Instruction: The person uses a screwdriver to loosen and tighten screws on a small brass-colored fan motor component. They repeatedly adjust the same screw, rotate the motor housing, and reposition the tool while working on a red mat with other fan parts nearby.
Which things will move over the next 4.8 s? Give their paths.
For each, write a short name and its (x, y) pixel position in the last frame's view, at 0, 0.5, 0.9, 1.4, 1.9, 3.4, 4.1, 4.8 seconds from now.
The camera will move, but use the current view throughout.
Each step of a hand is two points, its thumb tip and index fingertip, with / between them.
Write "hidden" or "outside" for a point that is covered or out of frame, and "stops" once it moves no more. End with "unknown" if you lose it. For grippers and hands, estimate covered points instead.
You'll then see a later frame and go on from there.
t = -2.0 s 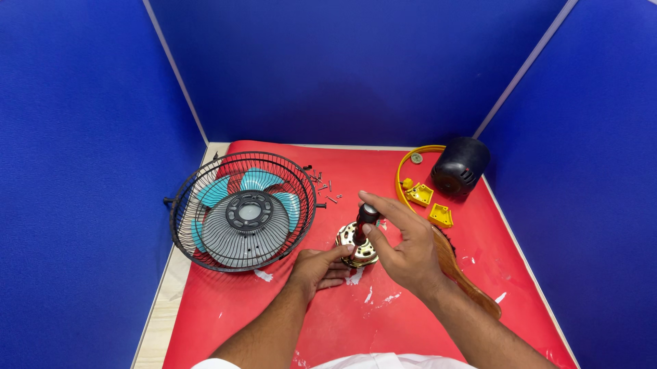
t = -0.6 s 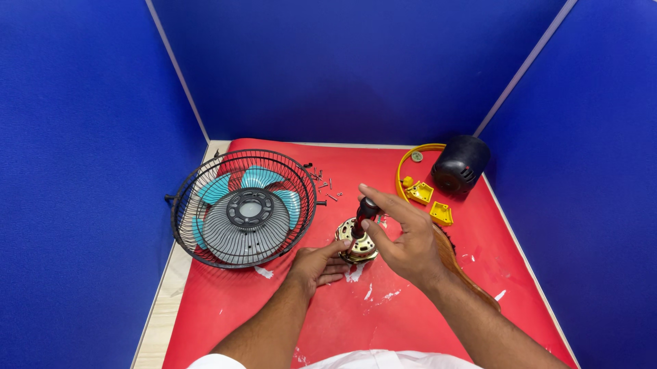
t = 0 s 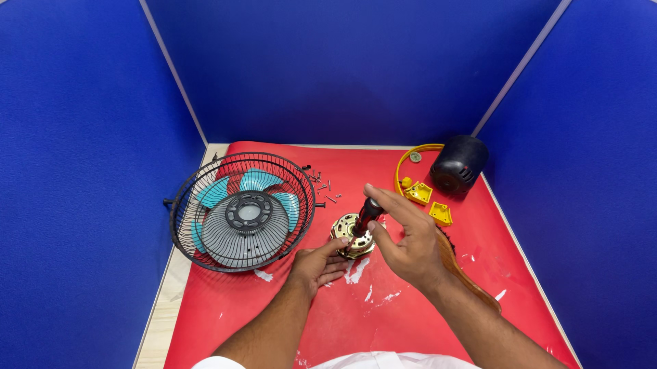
right hand: (371, 225)/(369, 186) (372, 224)/(366, 186) (366, 224)/(363, 187) (374, 224)/(364, 189) (373, 219)/(362, 190) (364, 227)/(359, 195) (361, 230)/(360, 195) (373, 224)/(365, 193)

